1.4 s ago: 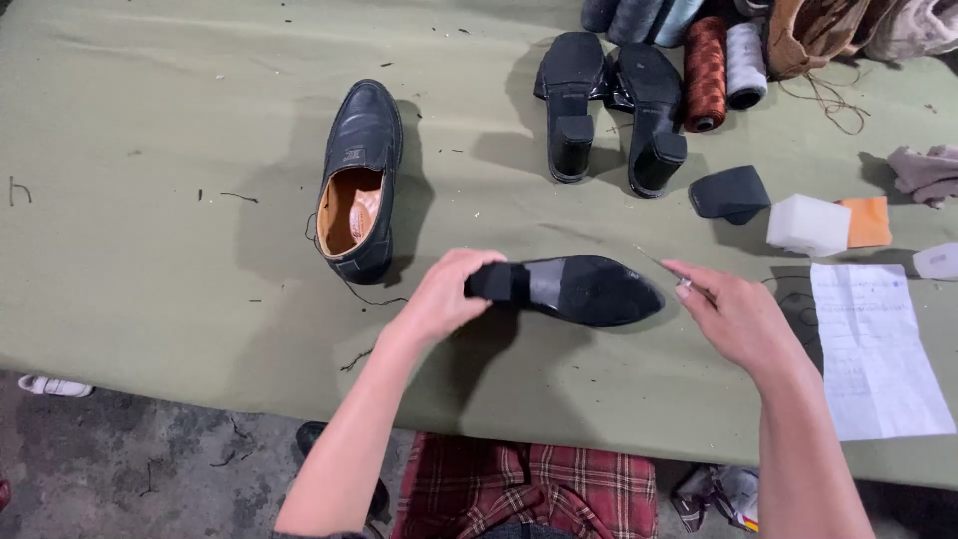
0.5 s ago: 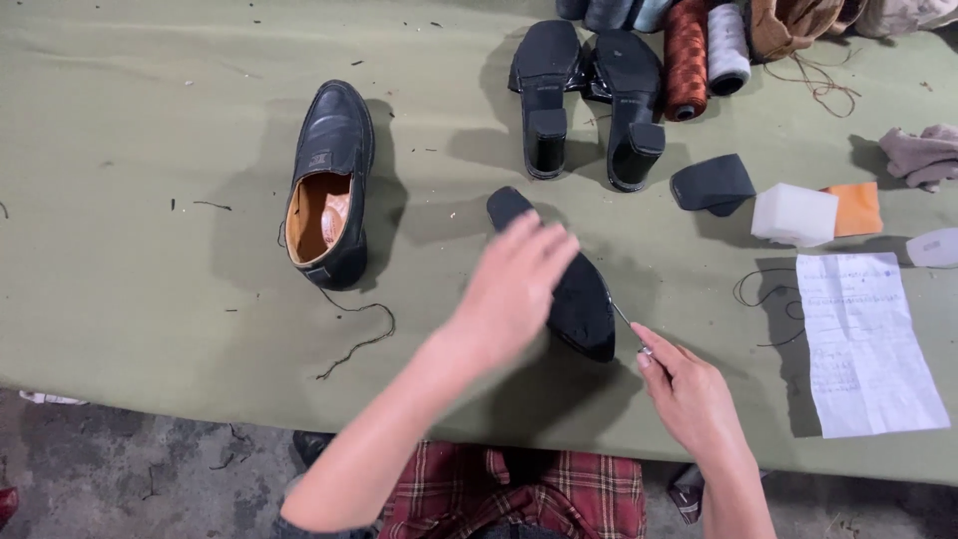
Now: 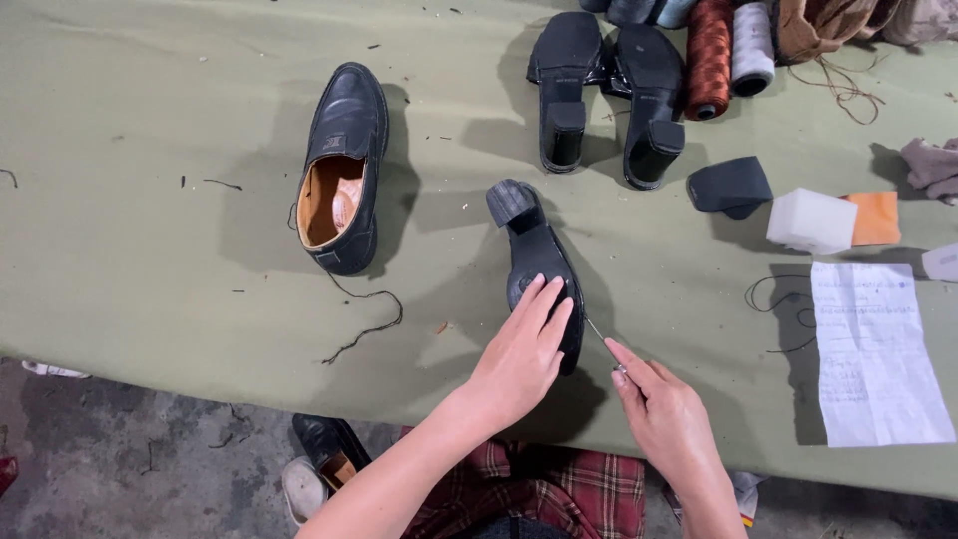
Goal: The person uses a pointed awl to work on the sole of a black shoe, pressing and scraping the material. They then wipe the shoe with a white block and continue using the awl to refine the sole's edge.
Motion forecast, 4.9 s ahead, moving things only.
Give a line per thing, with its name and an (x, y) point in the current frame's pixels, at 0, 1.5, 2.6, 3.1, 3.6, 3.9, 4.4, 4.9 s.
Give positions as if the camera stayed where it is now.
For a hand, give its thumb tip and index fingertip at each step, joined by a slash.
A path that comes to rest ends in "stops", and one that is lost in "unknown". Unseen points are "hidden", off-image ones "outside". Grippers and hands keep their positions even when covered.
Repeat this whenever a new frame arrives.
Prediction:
wooden-handled awl: (618, 365) (599, 318) (600, 340) (597, 350) (593, 359) (597, 363) (596, 359) (591, 391)
left hand: (554, 348)/(565, 301) (545, 354)/(554, 305) (542, 349)/(551, 307) stops
right hand: (621, 378)/(611, 341) (607, 329)/(597, 302) (609, 363)/(601, 327) (606, 374)/(597, 337) (601, 382)/(594, 345) (606, 390)/(597, 349) (604, 383)/(596, 346) (602, 416)/(591, 379)

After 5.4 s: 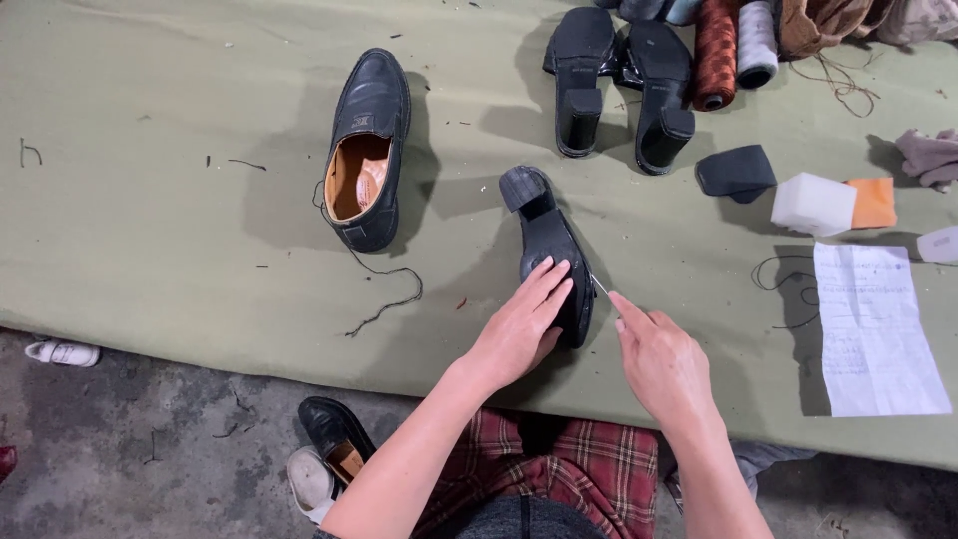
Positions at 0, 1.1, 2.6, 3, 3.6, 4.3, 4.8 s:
wooden-handled awl: (617, 310) (617, 356) (620, 350) (617, 379) (650, 334) (595, 227) (606, 253)
right hand: (624, 326)/(611, 300) (625, 378)/(617, 344) (619, 363)/(612, 325) (621, 393)/(614, 358) (655, 344)/(639, 314) (607, 235)/(589, 225) (621, 256)/(603, 254)

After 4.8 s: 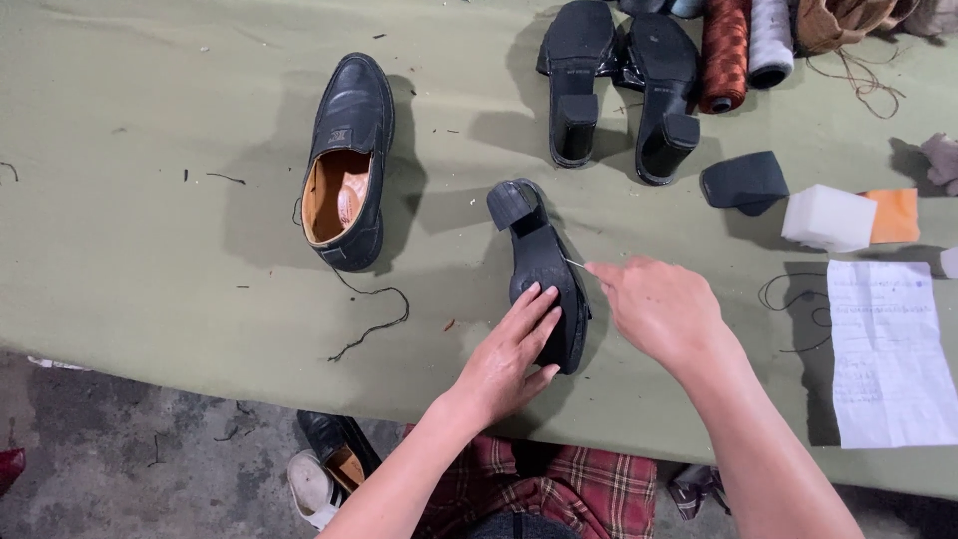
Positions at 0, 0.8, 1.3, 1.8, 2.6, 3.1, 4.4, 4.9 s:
wooden-handled awl: (597, 274) (616, 308) (618, 334) (615, 353) (615, 380) (617, 401) (636, 404) (655, 393)
left hand: (553, 368)/(558, 310) (552, 368)/(557, 311) (551, 367)/(558, 310) (555, 364)/(555, 311) (541, 357)/(554, 313) (533, 348)/(558, 311) (508, 248)/(543, 238) (506, 297)/(487, 289)
right hand: (613, 279)/(594, 274) (637, 317)/(613, 300) (638, 349)/(616, 330) (629, 374)/(613, 344) (630, 404)/(612, 369) (624, 421)/(613, 382) (639, 417)/(630, 379) (654, 407)/(647, 369)

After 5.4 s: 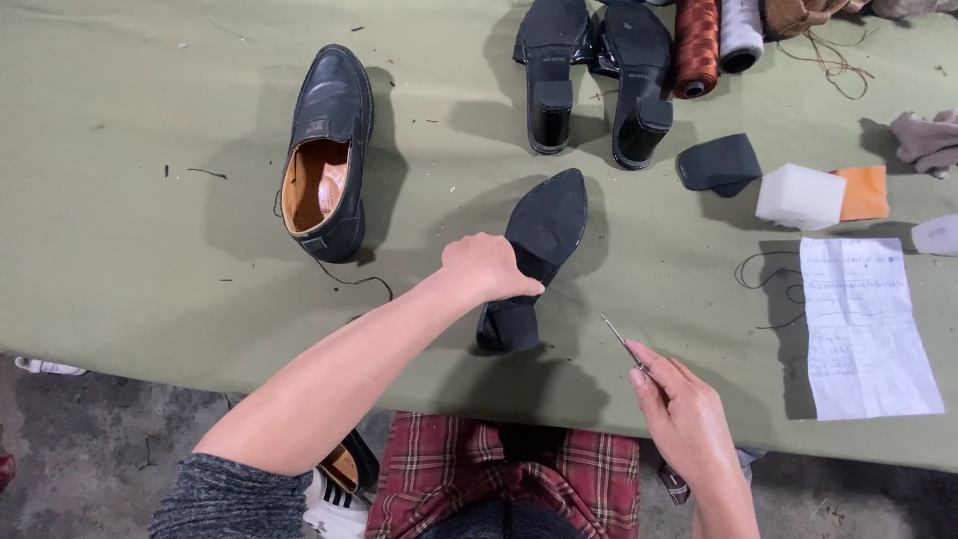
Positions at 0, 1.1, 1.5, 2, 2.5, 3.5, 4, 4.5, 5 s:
wooden-handled awl: (639, 364) (629, 283) (607, 226) (596, 190) (591, 192) (596, 207) (589, 222) (587, 221) (580, 229)
left hand: (536, 288)/(499, 287) (548, 226)/(559, 201) (526, 227)/(538, 201) (513, 251)/(531, 203) (515, 244)/(531, 204) stops
right hand: (638, 376)/(630, 343) (630, 291)/(619, 245) (612, 229)/(594, 206) (611, 192)/(581, 175) (600, 191)/(580, 188) (607, 213)/(587, 198) (598, 234)/(581, 223) (599, 230)/(585, 215) (594, 242)/(578, 225)

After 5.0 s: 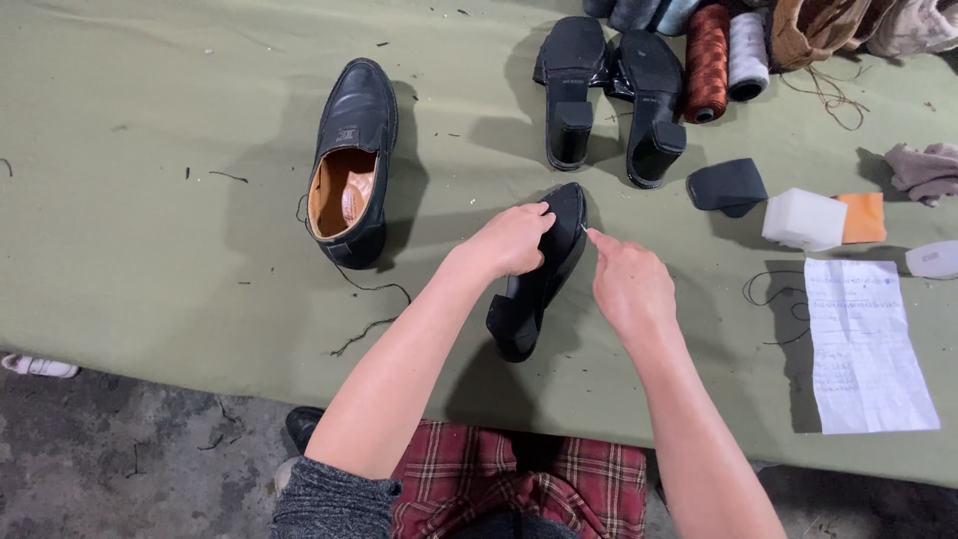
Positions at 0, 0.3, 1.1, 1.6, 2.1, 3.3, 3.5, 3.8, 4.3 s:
wooden-handled awl: (597, 246) (584, 280) (590, 280) (571, 291) (569, 308) (572, 330) (574, 340) (577, 355) (577, 366)
left hand: (528, 253)/(549, 216) (530, 252)/(549, 215) (542, 268)/(550, 214) (536, 260)/(548, 214) stops
right hand: (611, 258)/(594, 241) (596, 290)/(579, 270) (593, 296)/(588, 265) (578, 303)/(566, 272) (575, 321)/(563, 298) (575, 334)/(564, 324) (576, 342)/(568, 304) (575, 334)/(559, 323) (571, 348)/(559, 333)

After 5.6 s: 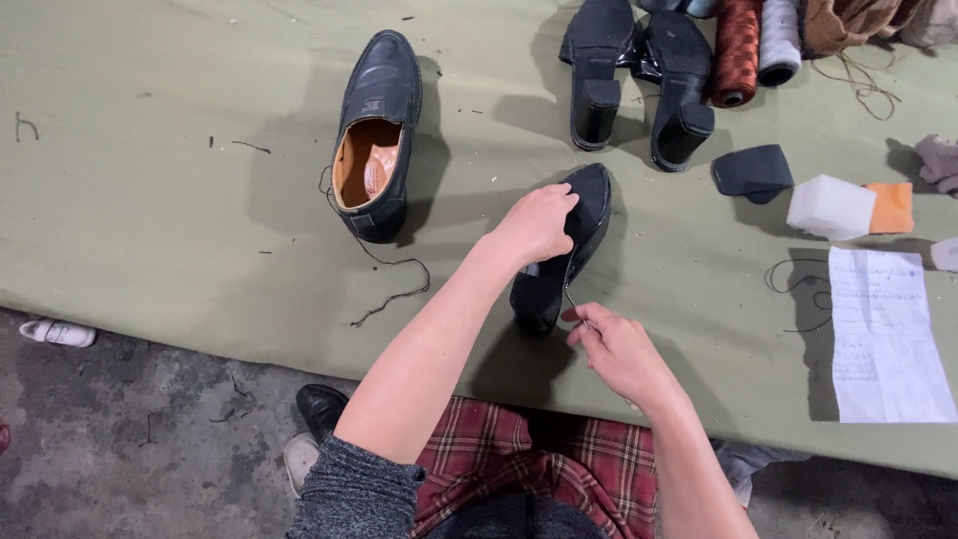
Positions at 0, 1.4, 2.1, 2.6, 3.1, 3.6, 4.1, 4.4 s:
wooden-handled awl: (585, 325) (606, 345) (603, 350) (610, 346) (606, 316) (598, 301) (598, 295) (592, 310)
left hand: (558, 238)/(572, 198) (518, 310)/(536, 255) (529, 320)/(563, 271) (527, 337)/(550, 274) (536, 328)/(538, 295) (552, 332)/(556, 306) stops
right hand: (589, 331)/(567, 323) (604, 358)/(582, 340) (598, 358)/(577, 339) (604, 356)/(586, 335) (605, 318)/(596, 280) (602, 307)/(592, 286) (603, 306)/(593, 282) (600, 318)/(583, 299)

